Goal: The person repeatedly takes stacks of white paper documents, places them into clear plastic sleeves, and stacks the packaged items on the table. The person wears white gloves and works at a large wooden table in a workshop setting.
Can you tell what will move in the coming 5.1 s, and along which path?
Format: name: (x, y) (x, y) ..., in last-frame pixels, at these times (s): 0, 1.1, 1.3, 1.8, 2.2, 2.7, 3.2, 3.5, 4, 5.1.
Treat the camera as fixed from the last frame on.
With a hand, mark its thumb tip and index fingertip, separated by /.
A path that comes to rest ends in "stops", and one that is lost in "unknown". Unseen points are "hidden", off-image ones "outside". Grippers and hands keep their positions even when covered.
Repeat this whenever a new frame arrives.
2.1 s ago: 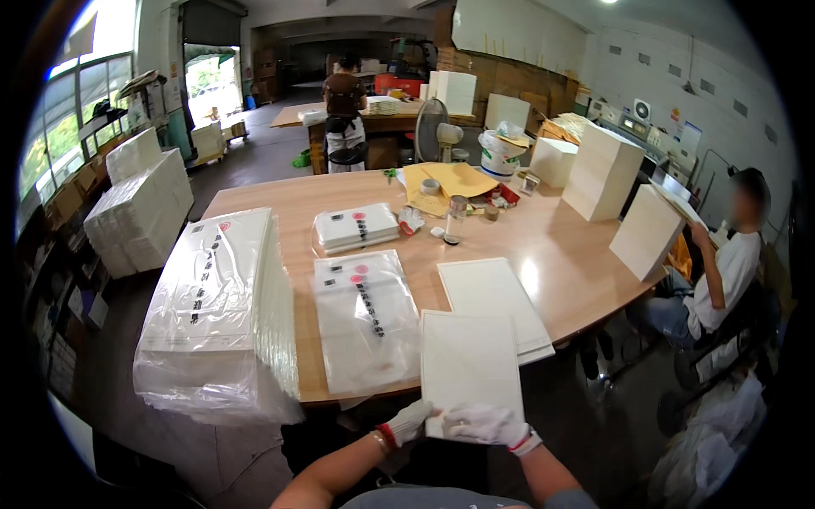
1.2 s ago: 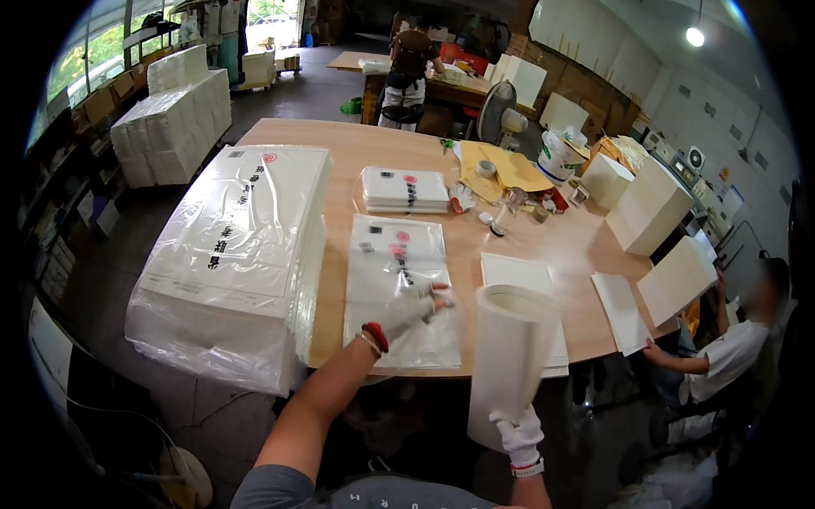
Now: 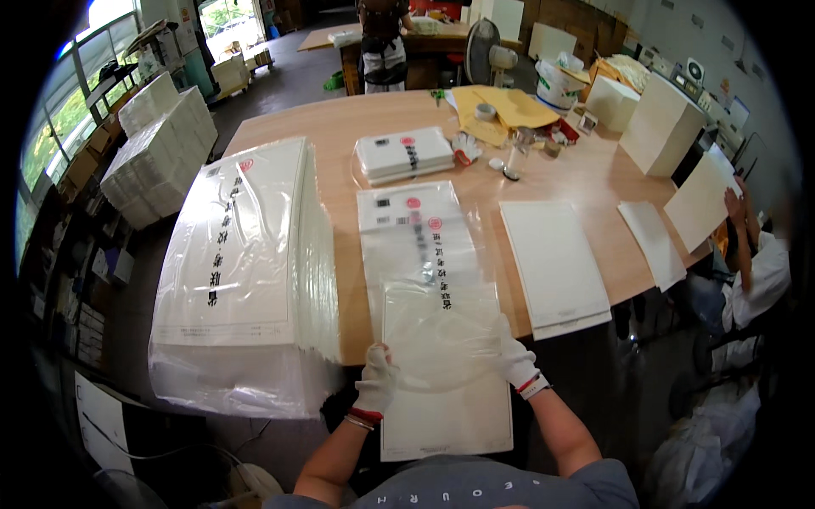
white paper document set: (444, 372) (434, 331) (411, 303) (233, 235) stops
clear printed plastic sleeve: (436, 299) (435, 342) (411, 317) (230, 251) stops
clear printed plastic sleeve: (401, 223) (401, 223) (401, 223) (401, 223) (401, 223) (426, 268) (416, 280) (419, 281) (423, 289) (426, 287)
left hand: (388, 360)/(384, 348) (413, 401)/(416, 404) (407, 432)/(398, 434) (182, 377)/(184, 373) (415, 408)/(415, 394) (441, 357)/(439, 342) (425, 307)/(416, 285) (443, 359)/(437, 352) (385, 292)/(395, 294) (465, 392)/(466, 382)
right hand: (492, 349)/(503, 315) (500, 382)/(495, 374) (460, 364)/(440, 358) (317, 379)/(303, 368) (460, 417)/(454, 414) (464, 397)/(455, 396) (458, 397)/(451, 395) (458, 391)/(451, 390) (463, 327)/(473, 325) (530, 313)/(545, 293)

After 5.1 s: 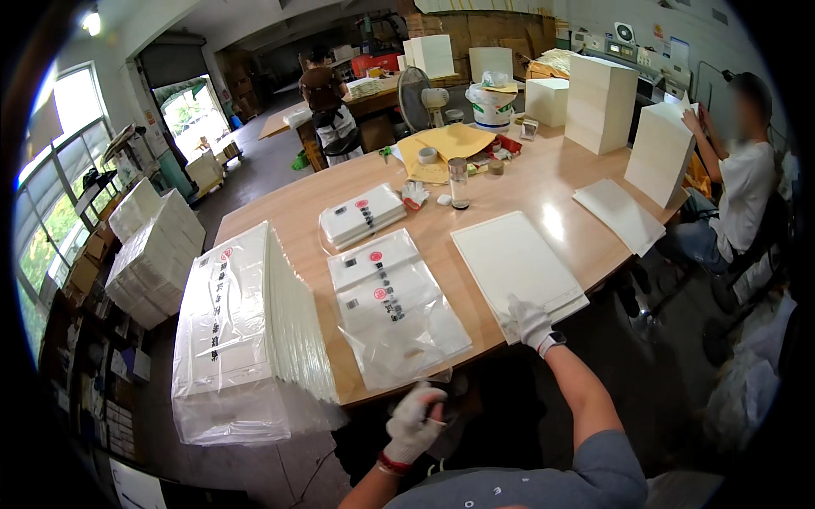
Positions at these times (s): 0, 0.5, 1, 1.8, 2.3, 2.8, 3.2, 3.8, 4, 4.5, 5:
white paper document set: (517, 267) (500, 343) (489, 343) (456, 339) (432, 376) (435, 397) (429, 403) (425, 381) (429, 387) (213, 317) (221, 309)
clear printed plastic sleeve: (401, 324) (401, 324) (401, 324) (416, 303) (413, 324) (418, 343) (424, 380) (431, 391) (434, 393) (216, 332) (221, 321)
left hand: (439, 402)/(435, 392) (471, 384)/(475, 372) (472, 403)/(473, 379) (475, 352)/(474, 340) (382, 364)/(369, 352) (388, 411)/(375, 409) (396, 456)/(387, 451) (395, 473)/(399, 472) (418, 453)/(420, 453) (165, 397)/(169, 399) (387, 420)/(387, 416)
right hand: (503, 322)/(512, 300) (523, 363)/(517, 360) (488, 371)/(489, 359) (477, 366)/(474, 342) (462, 334)/(469, 317) (479, 377)/(486, 350) (494, 415)/(503, 387) (526, 448)/(525, 428) (517, 418)/(507, 416) (289, 401)/(280, 404) (435, 426)/(433, 431)

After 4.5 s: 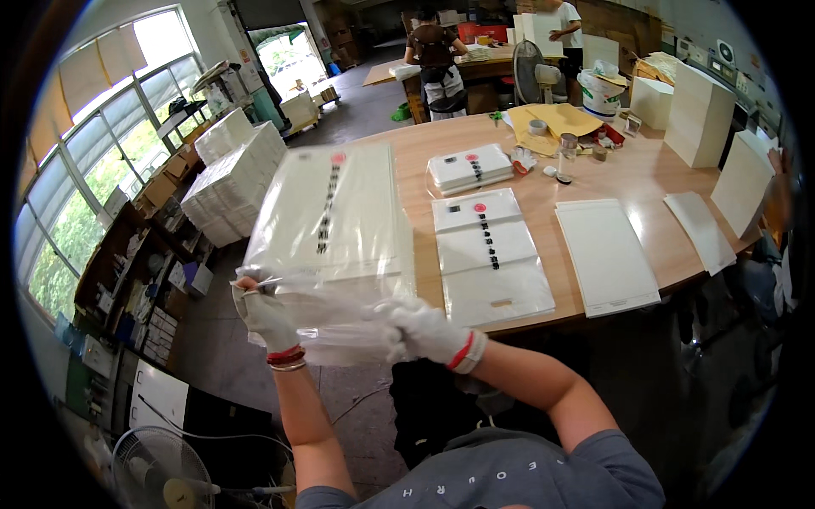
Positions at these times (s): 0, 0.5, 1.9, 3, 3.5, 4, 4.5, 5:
white paper document set: (607, 255) (607, 255) (607, 255) (576, 321) (566, 317) (569, 318) (568, 318) (603, 296)
left hand: (253, 285)/(257, 287) (461, 361)/(463, 357) (515, 256)/(509, 238) (541, 351)/(546, 329) (541, 321)/(537, 306) (521, 294)/(499, 279) (500, 349)/(503, 341) (524, 290)/(510, 270)
right hand: (394, 310)/(380, 312) (504, 378)/(499, 384) (494, 296)/(495, 284) (609, 341)/(604, 340) (560, 336)/(561, 329) (563, 337)/(566, 330) (562, 336)/(566, 329) (595, 329)/(599, 320)

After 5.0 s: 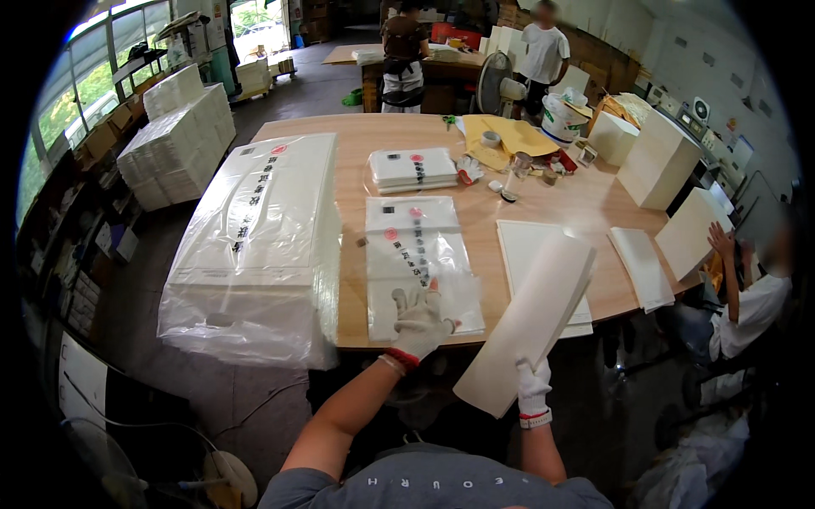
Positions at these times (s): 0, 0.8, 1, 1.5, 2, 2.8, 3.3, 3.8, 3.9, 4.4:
white paper document set: (528, 322) (465, 303) (482, 306) (485, 343) (431, 329) (424, 362) (427, 346) (340, 226) (280, 195) (264, 205)
clear printed plastic sleeve: (420, 274) (417, 278) (410, 287) (424, 285) (429, 287) (424, 351) (427, 356) (338, 246) (278, 214) (260, 218)
left hand: (447, 312)/(433, 289) (441, 316)/(441, 320) (397, 288)/(400, 291) (456, 295)/(456, 285) (438, 336)/(444, 319) (372, 427)/(370, 419) (382, 426)/(383, 426) (251, 373)/(274, 374) (183, 311)/(193, 310) (333, 376)/(335, 372)
right hand: (520, 356)/(523, 346) (480, 332)/(472, 318) (489, 336)/(485, 324) (515, 381)/(512, 368) (476, 317)/(488, 303) (473, 432)/(483, 401) (498, 430)/(497, 413) (410, 342)/(398, 330) (362, 324)/(347, 314) (407, 378)/(401, 379)

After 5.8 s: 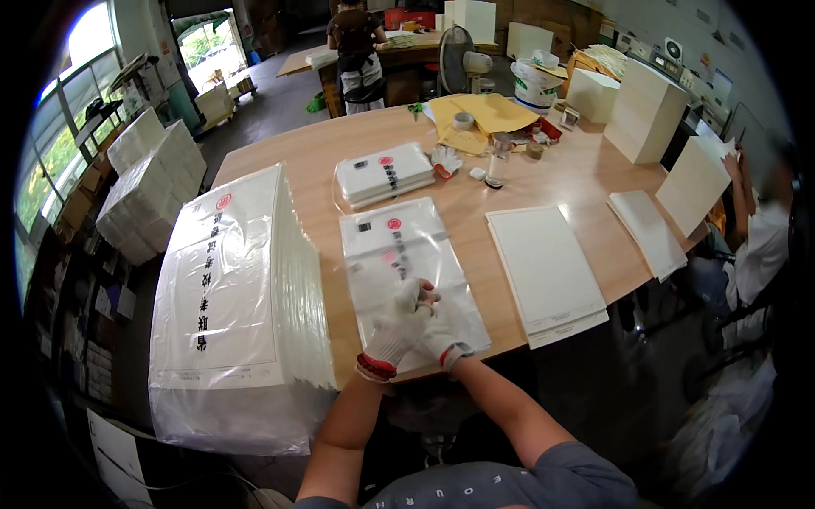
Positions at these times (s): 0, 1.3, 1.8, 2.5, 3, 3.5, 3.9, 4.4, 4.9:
white paper document set: (546, 270) (526, 338) (515, 342) (468, 344) (432, 378) (433, 396) (428, 384) (315, 318) (211, 280)
clear printed plastic sleeve: (407, 290) (413, 306) (413, 306) (423, 306) (415, 310) (435, 393) (431, 390) (320, 336) (210, 295)
left hand: (429, 300)/(429, 292) (490, 386)/(492, 377) (497, 418)/(498, 386) (497, 370)/(502, 350) (381, 366)/(369, 353) (405, 481)/(405, 468) (391, 471)/(396, 468) (284, 502)/(292, 485) (173, 410)/(182, 408)
right hand: (409, 320)/(408, 311) (530, 383)/(527, 373) (503, 373)/(505, 363) (489, 375)/(493, 356) (474, 349)/(484, 318) (487, 464)/(485, 439) (519, 454)/(513, 437) (419, 393)/(399, 376) (316, 359)/(314, 349)

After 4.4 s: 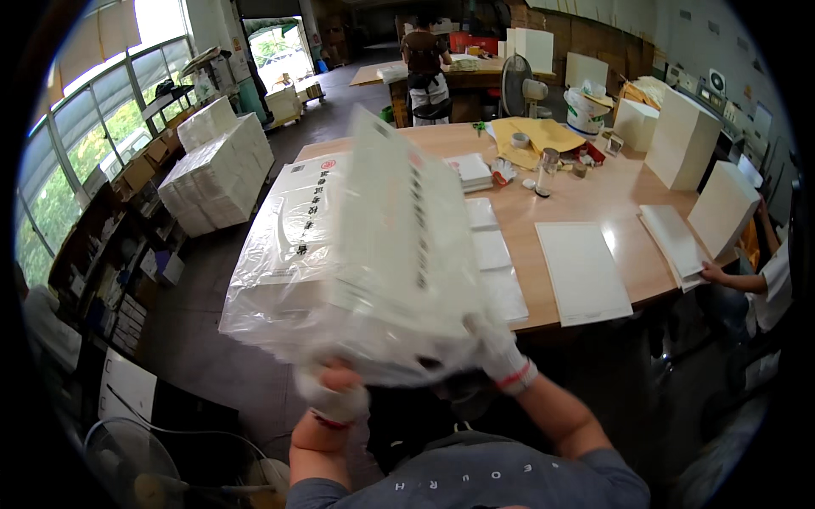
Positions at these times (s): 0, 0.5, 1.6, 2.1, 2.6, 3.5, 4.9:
white paper document set: (405, 235) (308, 214) stops
clear printed plastic sleeve: (405, 252) (305, 226) stops
white paper document set: (582, 271) (582, 271) (582, 271) (582, 271) (582, 271) (581, 273) (528, 314)
clear printed plastic sleeve: (497, 261) (497, 261) (460, 245) (467, 240) (467, 245) (477, 256) (449, 261)
left hand: (345, 367)/(354, 360) (232, 321)/(243, 321) (476, 314)/(473, 307) (470, 290)/(467, 294) (474, 280)/(475, 284) (463, 287)/(459, 265) (477, 279)/(468, 260)
right hand: (469, 319)/(453, 310) (398, 269)/(392, 271) (484, 392)/(479, 389) (480, 293)/(474, 295) (493, 294)/(491, 297) (549, 329)/(558, 305) (552, 350)/(551, 335)

